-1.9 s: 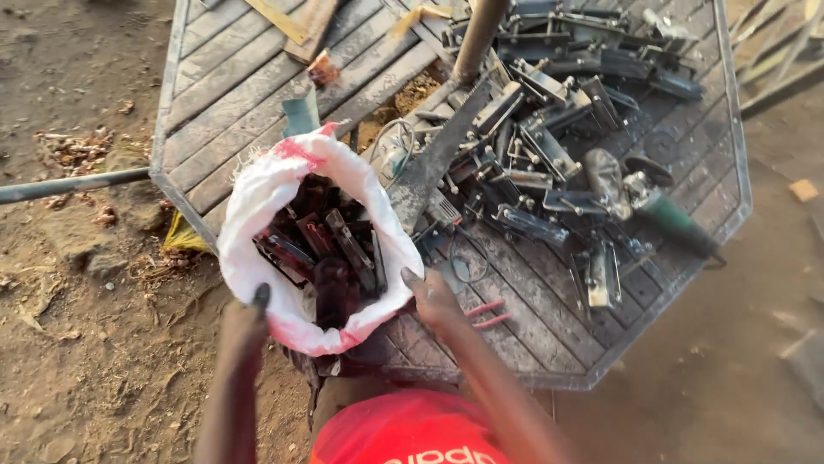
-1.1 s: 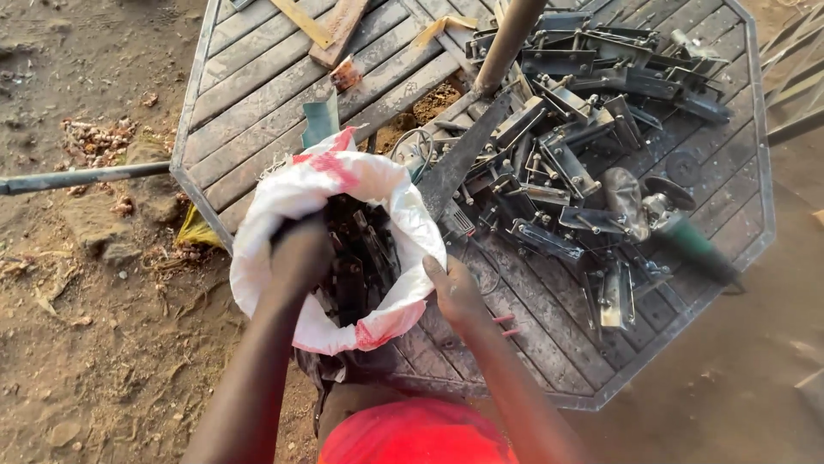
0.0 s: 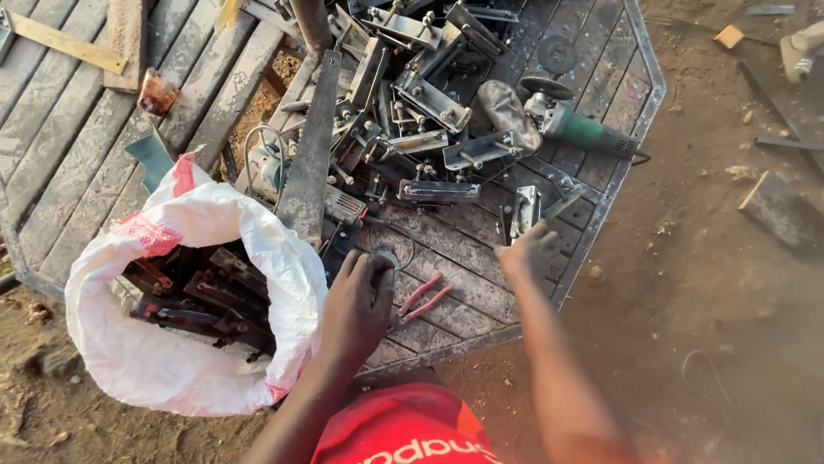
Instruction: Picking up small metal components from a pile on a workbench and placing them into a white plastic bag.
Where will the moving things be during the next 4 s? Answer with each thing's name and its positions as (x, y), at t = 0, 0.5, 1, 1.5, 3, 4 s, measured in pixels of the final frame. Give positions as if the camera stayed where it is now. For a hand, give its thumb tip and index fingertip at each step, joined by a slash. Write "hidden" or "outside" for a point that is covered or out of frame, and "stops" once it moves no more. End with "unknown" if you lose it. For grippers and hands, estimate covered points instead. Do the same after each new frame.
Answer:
shiny steel bracket with bolts: (523, 214) (508, 251) (495, 239) (421, 283) hidden hidden
gray steel bracket with bolts: (560, 202) (560, 202) (560, 202) (560, 202) (560, 202) (534, 168)
left hand: (389, 272)/(388, 269) (386, 276)/(383, 276) (377, 292)/(375, 289) (122, 340)/(62, 341) (175, 335)/(175, 324) (450, 277)/(448, 276)
right hand: (497, 246)/(544, 224) (501, 290)/(533, 261) (473, 261)/(516, 239) (431, 285)/(424, 280) (205, 355)/(218, 325) (531, 180)/(530, 156)

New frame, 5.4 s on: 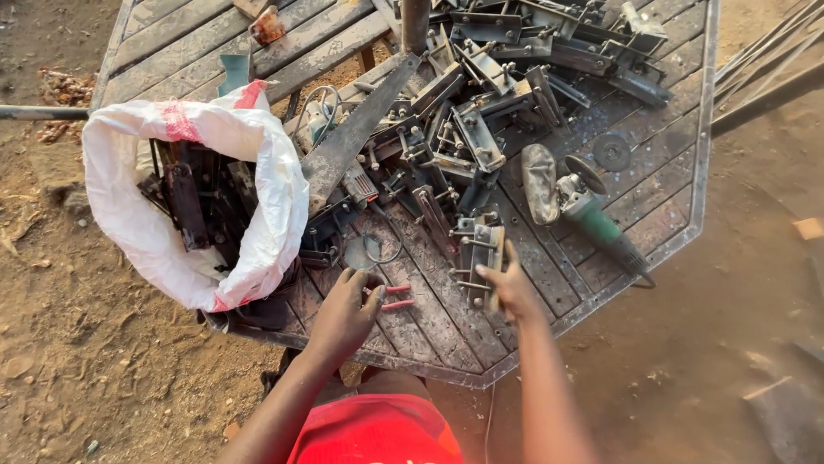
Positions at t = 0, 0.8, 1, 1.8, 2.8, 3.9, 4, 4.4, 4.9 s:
gray steel bracket with bolts: (489, 264) (465, 313) (439, 298) (218, 220) (236, 202) (236, 202) (236, 202) (236, 202) hidden
dark steel bracket with bolts: (471, 258) (450, 297) (417, 284) (190, 213) (206, 196) (206, 196) (206, 196) (206, 196) hidden
reddish steel bracket with bolts: (435, 222) (435, 222) (435, 222) (435, 222) (435, 222) (361, 314) (344, 312) (261, 300) (85, 205)
narrow steel bracket with bolts: hidden hidden hidden (482, 241) (482, 241) (450, 323) (421, 335) (306, 303) (165, 200)
left hand: (384, 288)/(380, 288) (405, 302)/(410, 311) (378, 262)/(408, 282) (123, 192)/(153, 197) (347, 272)/(347, 276) (365, 313)/(366, 314) (351, 313)/(365, 314) (272, 303)/(300, 285) (105, 186)/(92, 184)
right hand: (464, 273)/(502, 243) (476, 289)/(437, 276) (444, 297)/(400, 283) (140, 214)/(158, 216) (420, 316)/(441, 325) (446, 332)/(448, 309) (416, 345)/(421, 316) (300, 310)/(307, 283) (202, 197)/(239, 169)

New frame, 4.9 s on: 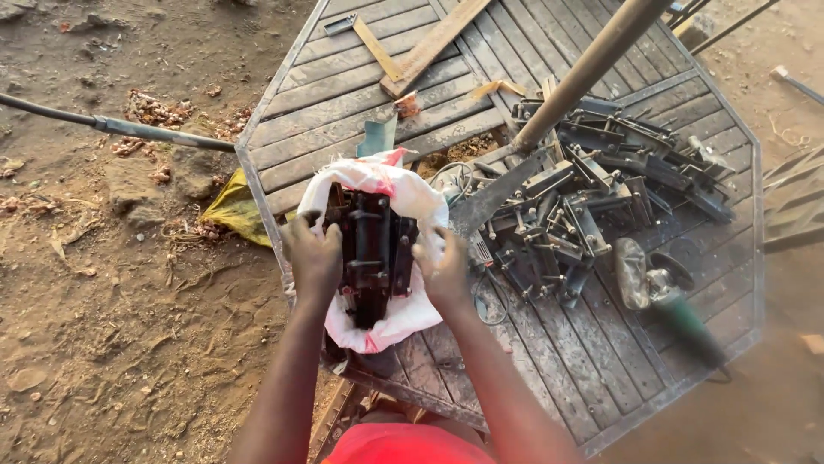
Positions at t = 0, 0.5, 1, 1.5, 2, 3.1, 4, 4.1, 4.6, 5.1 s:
white woven plastic bag with red stripes: (373, 251) (378, 240) (401, 252) (391, 246) (395, 254) (388, 247) stops
bunch of steel brackets with long bolts: hidden hidden hidden hidden hidden hidden (556, 243) (551, 252) (620, 330) (612, 308)
left hand: (340, 229)/(321, 225) (273, 238)/(292, 258) (306, 261)/(306, 284) (410, 206)/(384, 197) (383, 272)/(382, 246) (534, 371)/(540, 362) (547, 351)/(536, 350) (562, 351)/(551, 355) (575, 346)/(558, 342) (503, 302)/(504, 278)
right hand: (413, 250)/(436, 230) (472, 232)/(471, 245) (494, 250)/(500, 262) (479, 293)/(468, 308) (504, 273)/(493, 280) (547, 326)/(526, 333) (544, 260)/(560, 234) (544, 269)/(558, 251) (610, 343)/(609, 340) (598, 349)/(596, 344)

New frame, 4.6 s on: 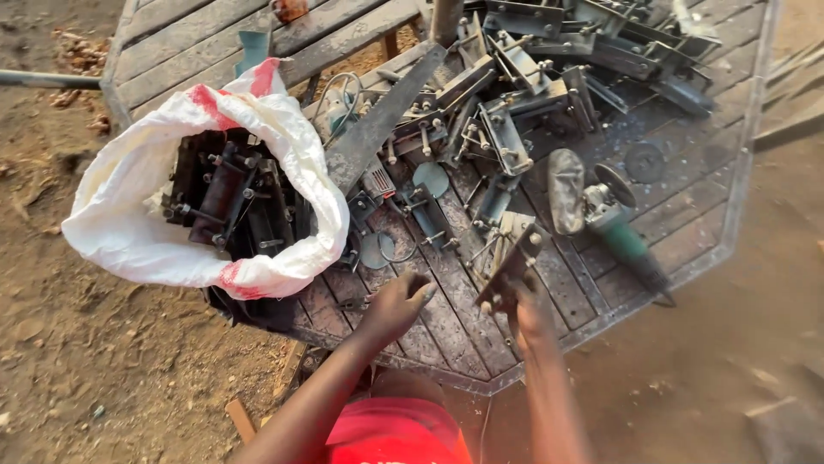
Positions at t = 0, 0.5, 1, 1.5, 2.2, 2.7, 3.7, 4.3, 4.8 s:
white woven plastic bag with red stripes: (212, 187) (212, 187) (216, 200) (210, 204) (255, 191) (245, 160) (214, 178) (197, 173) (197, 173)
bunch of steel brackets with long bolts: (507, 264) (390, 253) (145, 215) (132, 228) (133, 197) hidden hidden hidden hidden
left hand: (435, 289)/(430, 283) (273, 254)/(267, 225) (64, 210)/(74, 208) (33, 172)/(63, 180) (85, 157)/(79, 164) (16, 103)/(19, 110) (171, 178)/(167, 171) (241, 131)/(231, 119) (434, 232)/(414, 235)
right hand: (504, 278)/(505, 275) (401, 300)/(400, 294) (169, 228)/(195, 198) (163, 230)/(165, 221) (303, 152)/(341, 109) (311, 38)/(315, 35) (263, 249)/(278, 254) (339, 243)/(350, 253) (484, 210)/(525, 200)

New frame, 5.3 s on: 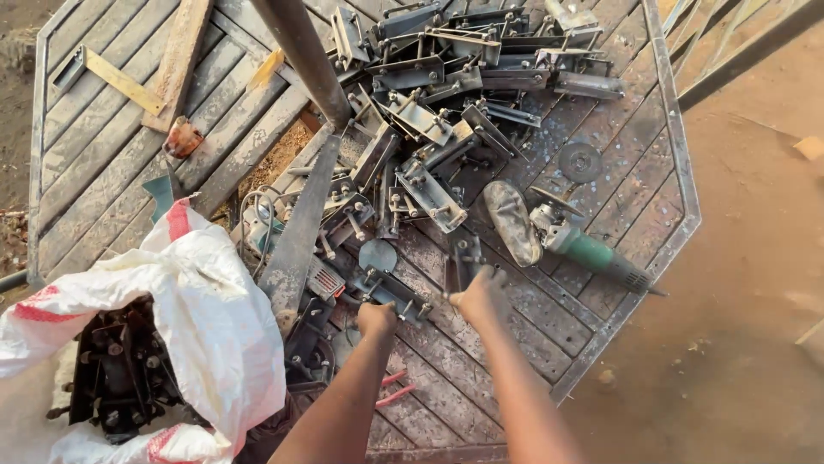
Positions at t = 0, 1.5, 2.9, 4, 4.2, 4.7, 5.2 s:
steel angle bracket with two bolts: (461, 264) (362, 388) outside outside outside outside (503, 442)
dark steel angle bracket with two bolts: (393, 296) (327, 370) (397, 314) stops
rusty steel bracket with long bolts: hidden hidden hidden (309, 392) (309, 392) (309, 392) (292, 360)
left hand: (392, 303)/(373, 311) (315, 379)/(317, 368) (281, 444)/(317, 439) (495, 442)/(513, 445) (514, 440)/(537, 447) (483, 438)/(496, 444) (304, 357)/(295, 350)
right hand: (450, 299)/(486, 275) (366, 421)/(355, 368) outside/(331, 422) outside/(510, 448) outside/(534, 452) outside/(513, 455) (489, 462)/(497, 418)

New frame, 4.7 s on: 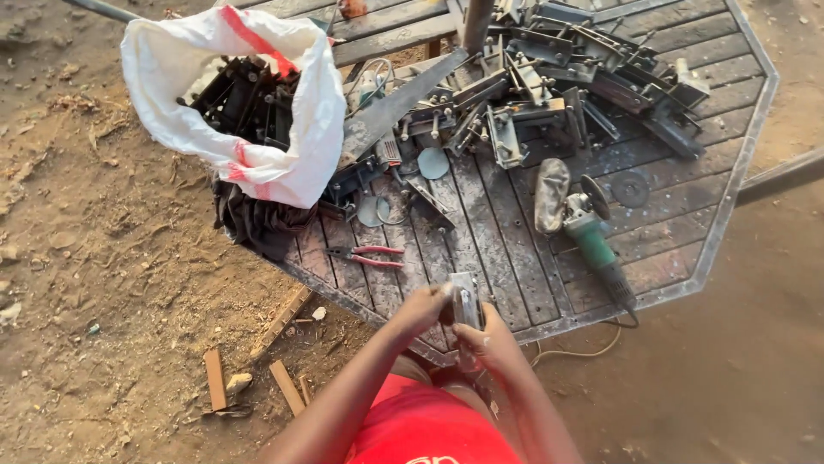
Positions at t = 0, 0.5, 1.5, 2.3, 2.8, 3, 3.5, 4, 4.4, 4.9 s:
white woven plastic bag with red stripes: (242, 106) (242, 106) (242, 106) (242, 106) (242, 106) (239, 96) (249, 108) (263, 115) (252, 102) (251, 96)
steel angle bracket with two bolts: (465, 316) (463, 290) (465, 207) (447, 225) (408, 174) (318, 71) (221, 21) (242, 29) (242, 29) (288, 46)
rusty steel bracket with long bolts: (350, 183) (352, 159) (328, 179) (416, 223) (383, 179) (290, 73) (191, 43) (210, 43) (210, 43) hidden
left hand: (449, 286)/(453, 302) (354, 174)/(350, 169) (330, 189)/(342, 181) (421, 194)/(423, 204) (303, 118)/(303, 117) (296, 137)/(252, 100) (331, 151)/(334, 140) (335, 134)/(340, 132) (298, 91)/(296, 93) (319, 75)/(298, 59)
right hand: (453, 324)/(463, 310) (448, 290)/(466, 285) (466, 215)/(462, 193) (448, 208)/(442, 209) (406, 154)/(389, 173) (325, 49)/(308, 63) (194, 23)/(233, 33) (330, 79)/(338, 81) outside/(308, 1) (313, 13)/(311, 16)

